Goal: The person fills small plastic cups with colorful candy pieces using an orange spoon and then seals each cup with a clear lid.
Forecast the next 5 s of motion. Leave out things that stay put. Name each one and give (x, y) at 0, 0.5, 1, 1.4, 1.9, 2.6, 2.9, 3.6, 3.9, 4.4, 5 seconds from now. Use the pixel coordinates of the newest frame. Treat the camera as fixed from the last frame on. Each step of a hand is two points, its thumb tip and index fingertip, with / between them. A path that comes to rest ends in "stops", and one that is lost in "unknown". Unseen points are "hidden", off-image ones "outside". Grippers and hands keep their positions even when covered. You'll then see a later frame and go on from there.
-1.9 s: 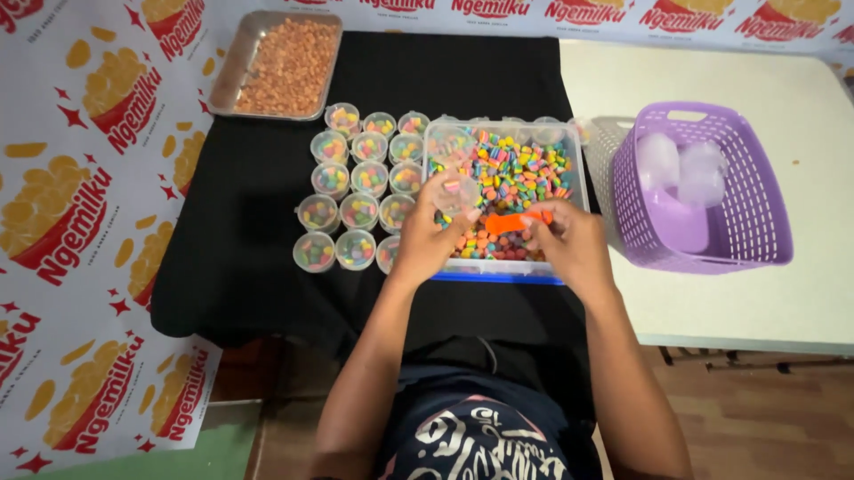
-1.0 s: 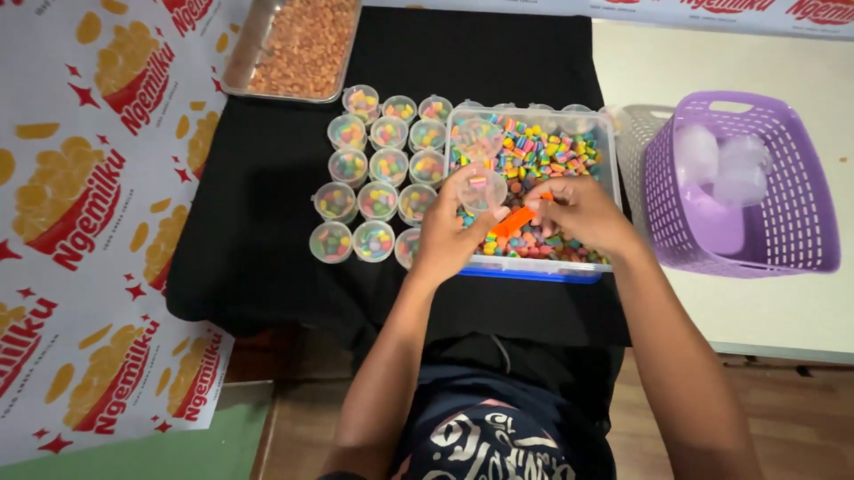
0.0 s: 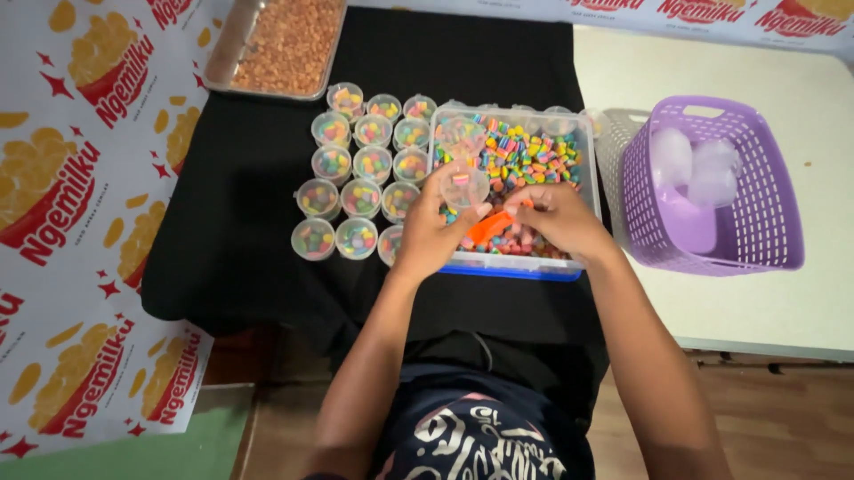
orange plastic spoon: (498, 221) (484, 226) (485, 220) (485, 222) (477, 230) (475, 229) (479, 227) (476, 227) (529, 205) (488, 183) (484, 187)
right hand: (512, 212)/(502, 207) (502, 214)/(490, 209) (501, 218)/(485, 209) (502, 218)/(481, 210) (491, 225)/(485, 232) (484, 224)/(486, 238) (490, 215)/(480, 224) (486, 214)/(474, 215) (549, 194)/(543, 184) (503, 175)/(495, 168) (479, 185)/(474, 179)

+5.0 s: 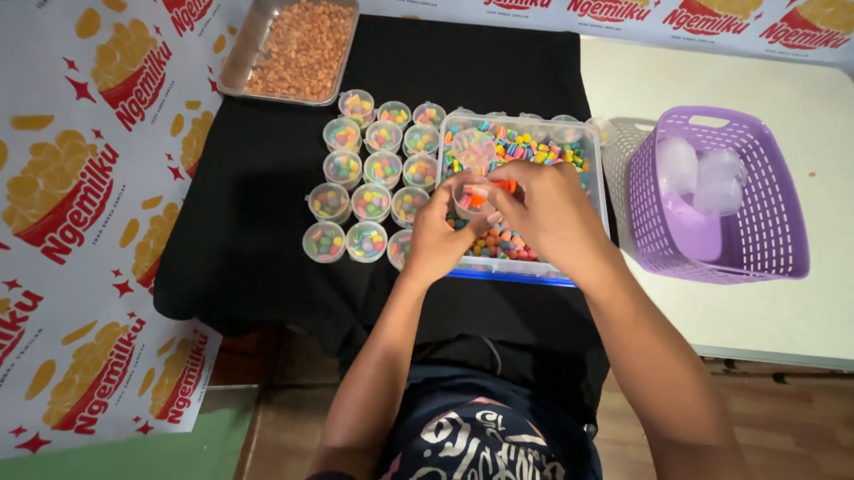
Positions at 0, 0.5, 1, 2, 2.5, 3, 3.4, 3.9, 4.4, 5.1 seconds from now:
orange plastic spoon: (495, 191) (485, 182) (541, 193) (507, 236) (513, 244) (506, 247) (513, 239) (532, 218) (521, 192) (495, 209)
right hand: (490, 189)/(485, 184) (492, 178)/(489, 175) (561, 189)/(555, 186) (520, 230)/(513, 220) (520, 242)/(518, 231) (509, 246)/(507, 236) (520, 230)/(518, 229) (551, 205)/(548, 198) (539, 181)/(540, 176) (505, 212)/(499, 204)

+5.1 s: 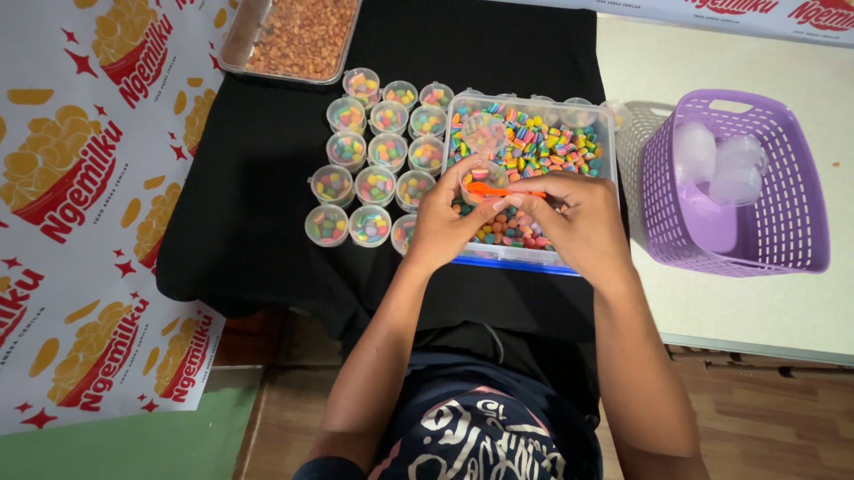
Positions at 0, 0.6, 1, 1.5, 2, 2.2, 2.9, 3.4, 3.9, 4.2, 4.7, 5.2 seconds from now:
orange plastic spoon: (502, 192) (511, 188) (504, 189) (547, 167) (533, 206) (534, 208) (527, 223) (534, 231) (546, 229) (545, 232) (546, 224) (538, 211)
right hand: (512, 195)/(505, 186) (523, 181)/(516, 176) (517, 186)/(507, 179) (570, 161)/(565, 149) (550, 206)/(544, 193) (552, 210)/(548, 194) (552, 219)/(541, 208) (554, 225)/(541, 223) (572, 220)/(557, 215) (567, 221)/(551, 218) (564, 209)/(552, 205) (554, 196)/(546, 194)

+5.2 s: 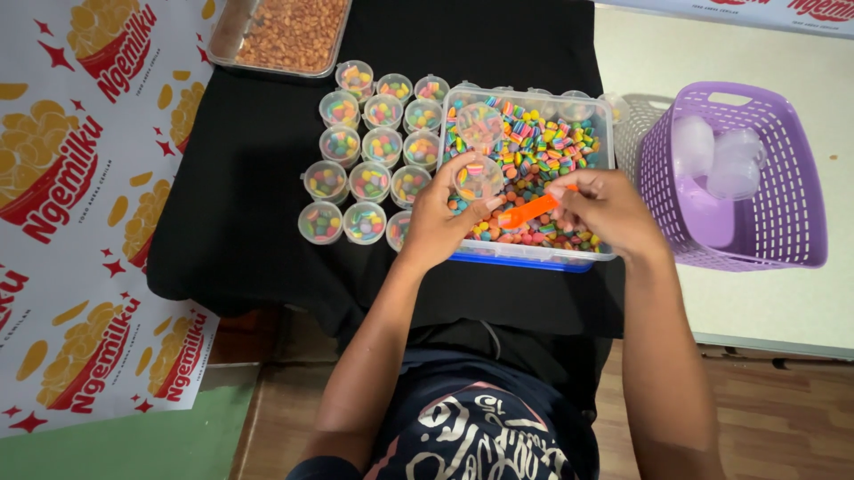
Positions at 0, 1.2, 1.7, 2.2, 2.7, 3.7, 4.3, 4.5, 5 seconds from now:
small clear plastic cup with hinged lid: (478, 177) (482, 183) (483, 182) (481, 183) (478, 177) (473, 176) (466, 153) stops
orange plastic spoon: (536, 207) (526, 170) (512, 187) (569, 166) (546, 202) (564, 188) (560, 193) stops
left hand: (500, 200)/(477, 148) (502, 210)/(483, 153) (505, 211)/(484, 153) (502, 209)/(481, 154) (497, 202)/(475, 149) (495, 199)/(470, 150) (486, 171)/(462, 127) (483, 167)/(451, 122) (478, 172)/(447, 127)
right hand: (553, 191)/(545, 189) (553, 158)/(544, 153) (538, 176)/(525, 172) (601, 152)/(598, 140) (564, 197)/(563, 191) (575, 195)/(585, 186) (571, 198)/(571, 189) (575, 195)/(569, 189) (579, 197)/(577, 178)

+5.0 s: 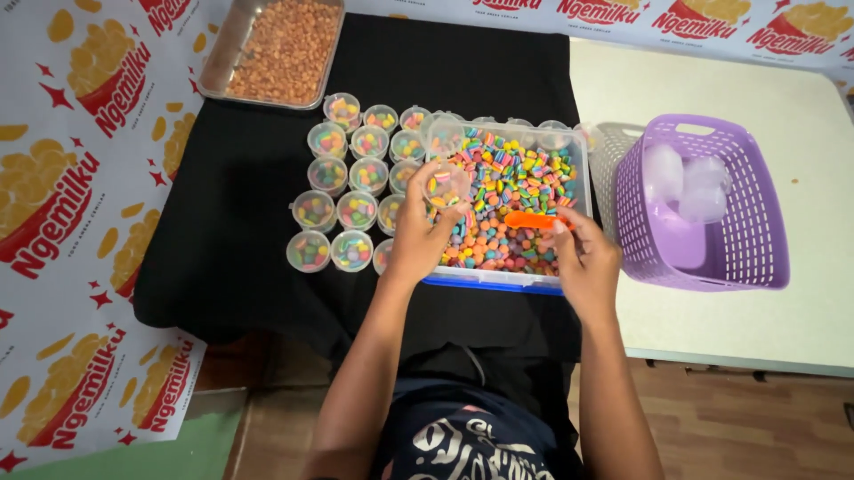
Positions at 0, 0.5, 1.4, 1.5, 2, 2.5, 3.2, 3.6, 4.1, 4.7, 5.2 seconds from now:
orange plastic spoon: (538, 221) (535, 224) (550, 213) (555, 214) (583, 186) (531, 152) (485, 150) (480, 151) (498, 147) (482, 148) (491, 142)
right hand: (559, 225)/(557, 207) (557, 229)/(551, 210) (568, 222)/(570, 211) (573, 222)/(579, 212) (597, 194)/(598, 184) (542, 155)/(536, 149) (508, 149)/(496, 152) (503, 155)/(498, 160) (528, 148)/(511, 147) (512, 139)/(499, 153) (538, 135)/(514, 143)

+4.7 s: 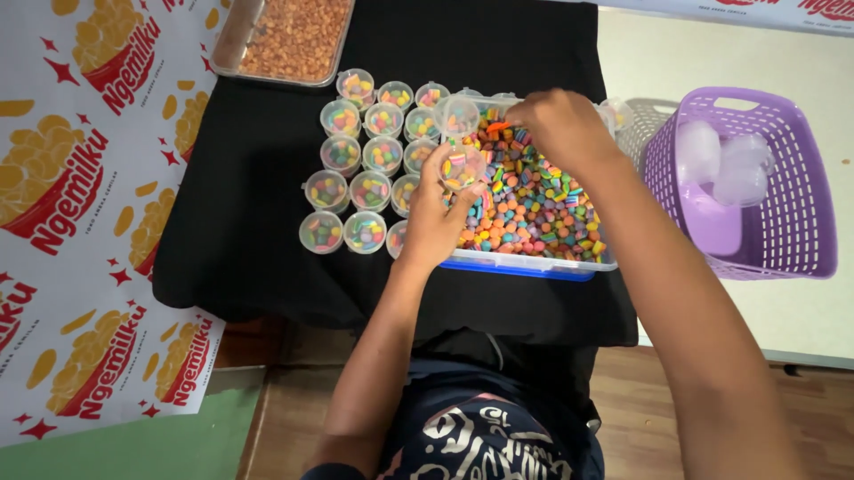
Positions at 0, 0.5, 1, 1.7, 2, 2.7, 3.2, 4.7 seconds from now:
small clear plastic cup with hinged lid: (462, 168) (462, 167) (463, 168) (463, 167) (466, 169) (465, 169) (476, 178) (473, 178)
orange plastic spoon: (500, 127) (510, 120) (520, 138) (526, 147) (518, 149) (528, 149) (539, 155) (553, 202)
left hand: (479, 182)/(444, 140) (479, 186)/(453, 145) (479, 185)/(446, 142) (479, 186)/(448, 143) (482, 185)/(448, 142) (482, 186)/(450, 145) (499, 203)/(473, 153) (497, 204)/(470, 153)
right hand: (532, 116)/(518, 132) (561, 112)/(535, 121) (537, 130)/(526, 131) (544, 140)/(532, 133) (534, 144)/(524, 135) (552, 144)/(544, 142) (575, 149)/(567, 142) (584, 205)/(566, 187)

